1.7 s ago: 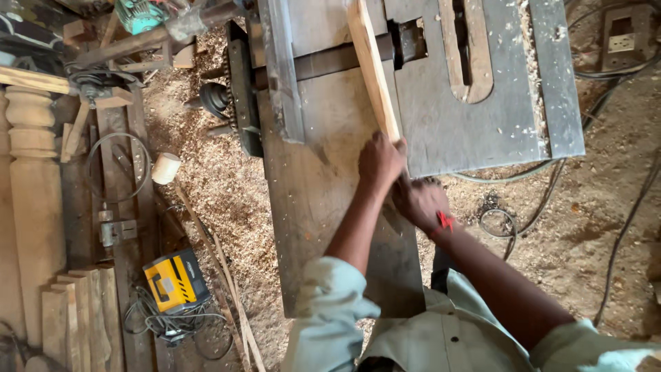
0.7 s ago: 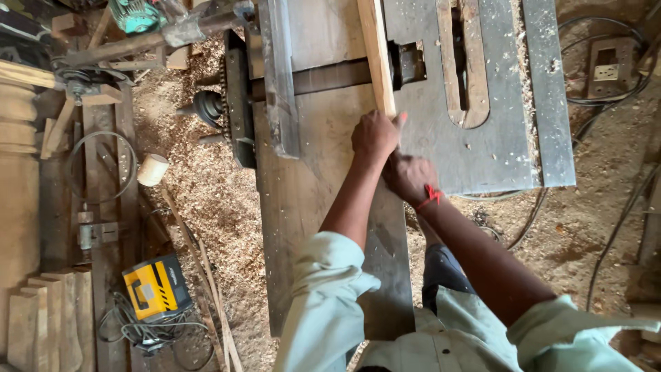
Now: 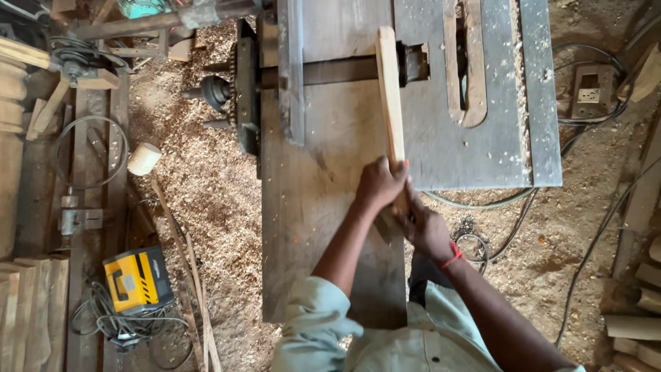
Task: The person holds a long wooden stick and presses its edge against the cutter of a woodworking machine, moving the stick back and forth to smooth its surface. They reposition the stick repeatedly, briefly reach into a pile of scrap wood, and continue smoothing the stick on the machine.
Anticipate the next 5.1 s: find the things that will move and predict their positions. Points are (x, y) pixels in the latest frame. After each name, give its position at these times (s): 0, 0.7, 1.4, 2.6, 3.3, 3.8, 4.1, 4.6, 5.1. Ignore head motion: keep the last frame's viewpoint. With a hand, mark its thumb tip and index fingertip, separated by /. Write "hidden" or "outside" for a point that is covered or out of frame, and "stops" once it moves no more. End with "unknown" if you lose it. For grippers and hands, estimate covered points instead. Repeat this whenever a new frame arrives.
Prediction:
long pale wooden stick: (393, 126) (386, 99) (383, 59) (380, 56) (390, 140) (385, 59) (388, 99) (390, 119) (384, 73)
left hand: (404, 163)/(391, 170) (399, 132)/(380, 139) (373, 144)/(367, 148) (389, 102)/(381, 120) (401, 176)/(385, 181) (379, 109)/(369, 120) (402, 134)/(383, 140) (401, 151)/(393, 161) (394, 107)/(375, 122)
right hand: (393, 216)/(408, 180) (385, 177)/(391, 166) (381, 131)/(389, 94) (384, 144)/(393, 100) (386, 234)/(398, 202) (379, 134)/(388, 115) (385, 187)/(393, 170) (399, 205)/(415, 172) (382, 146)/(392, 120)

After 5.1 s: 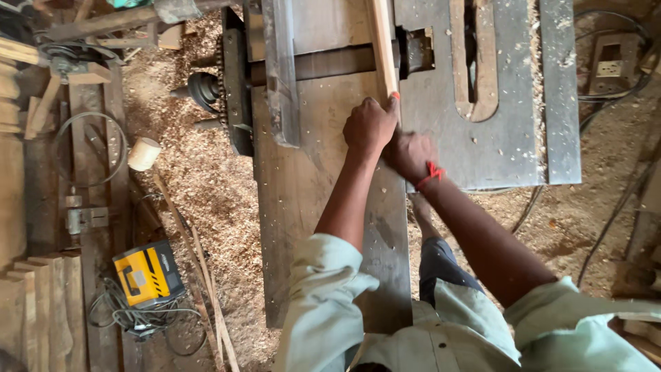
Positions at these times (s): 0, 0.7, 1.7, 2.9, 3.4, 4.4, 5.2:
long pale wooden stick: (384, 60) (392, 110) (394, 125) (396, 124) (381, 47) (377, 33) (398, 108)
left hand: (396, 98)/(376, 114) (402, 137)/(391, 151) (410, 164)/(395, 171) (410, 165)/(396, 173) (400, 85)/(382, 101) (394, 84)/(378, 106) (411, 142)/(397, 148)
right hand: (383, 141)/(393, 112) (398, 201)/(415, 163) (394, 224)/(400, 196) (394, 221)/(405, 189) (382, 140)/(397, 141) (387, 124)/(392, 108) (401, 204)/(410, 167)

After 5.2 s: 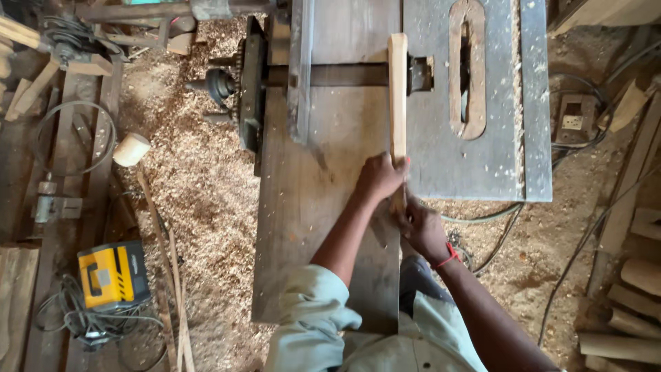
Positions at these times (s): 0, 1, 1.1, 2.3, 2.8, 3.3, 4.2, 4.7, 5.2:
long pale wooden stick: (398, 126) (397, 134) (399, 120) (391, 90) (388, 123) (391, 85) (392, 128) (384, 89) (389, 143)
left hand: (406, 158)/(392, 163) (408, 173)/(393, 181) (412, 148)/(396, 157) (400, 115)/(393, 135) (405, 160)/(389, 163) (403, 116)/(394, 134) (401, 159)/(384, 165) (398, 116)/(376, 127) (402, 178)/(389, 188)
right hand: (393, 213)/(405, 180) (389, 225)/(405, 192) (393, 200)/(410, 164) (395, 166)/(405, 136) (385, 214)/(394, 208) (394, 164)/(400, 140) (390, 217)/(406, 184) (379, 168)/(388, 165) (386, 225)/(396, 198)

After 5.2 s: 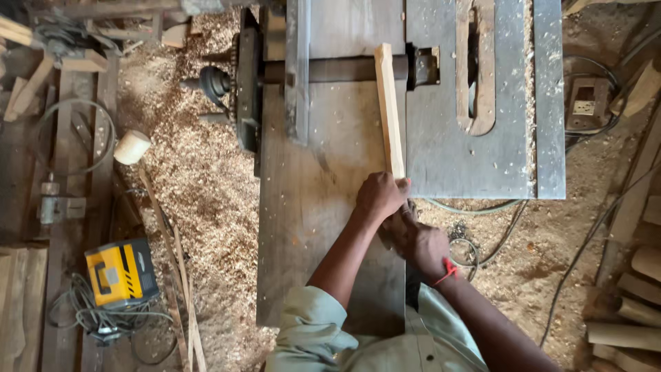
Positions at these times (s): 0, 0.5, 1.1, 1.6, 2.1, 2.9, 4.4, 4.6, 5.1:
long pale wooden stick: (393, 139) (385, 59) (396, 127) (460, 232) (646, 320) (660, 143) outside outside outside
left hand: (407, 176)/(393, 186) (385, 102)/(371, 122) (407, 168)/(386, 172) (472, 243)/(469, 201) (644, 315)/outside outside outside outside outside
right hand: (391, 225)/(401, 197) (385, 134)/(392, 98) (385, 226)/(390, 211) (472, 335)/(516, 310) outside/(609, 347) outside outside outside outside

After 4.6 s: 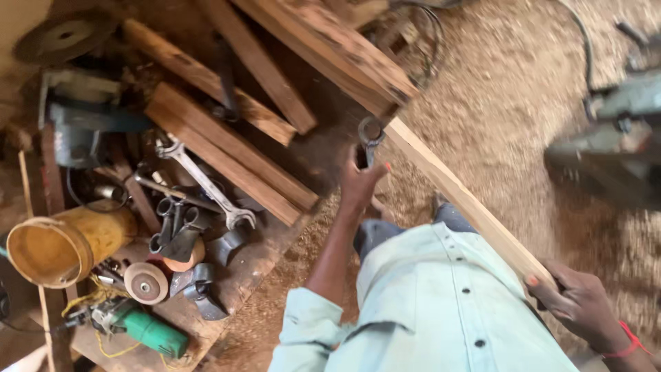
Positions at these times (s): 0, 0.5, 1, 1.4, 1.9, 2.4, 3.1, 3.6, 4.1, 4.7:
long pale wooden stick: (470, 205) (544, 248) (595, 273) (630, 308) (547, 264) (440, 173) hidden hidden hidden (297, 66)
dark metal axe head: (368, 143) (541, 216) (612, 262) outside (518, 223) (357, 196) hidden hidden hidden (330, 139)
metal crank handle: (225, 81) (225, 81) (225, 81) (225, 81) (225, 81) (225, 81) hidden hidden hidden (219, 94)
left hand: (387, 163)/(369, 147) (494, 219)/(510, 197) (560, 248)/(562, 241) (626, 283)/(638, 277) (491, 226)/(478, 216) (374, 190)/(357, 187) (330, 134)/(321, 134) (439, 141)/(426, 131) unknown
right hand: (524, 272)/(524, 272) (540, 339)/(548, 323) (575, 338)/(587, 319) outside/(568, 358) (548, 337)/(567, 311) (551, 206)/(567, 177) (612, 249)/(658, 244) outside outside (558, 211)/(566, 192)

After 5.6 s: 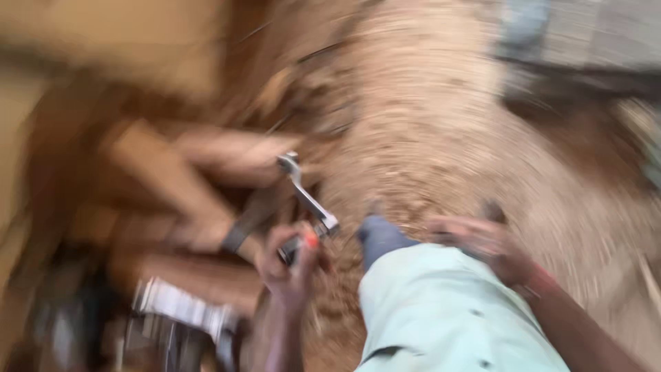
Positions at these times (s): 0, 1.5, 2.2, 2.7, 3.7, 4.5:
metal crank handle: (308, 202) outside outside outside outside hidden
left hand: (310, 237)/(306, 231) (656, 225)/outside (608, 226)/(616, 235) (423, 239)/(418, 237) (377, 243)/(370, 239) (252, 216)/(236, 213)
right hand: (465, 232)/(431, 225) outside outside outside outside (495, 171)/(500, 148)

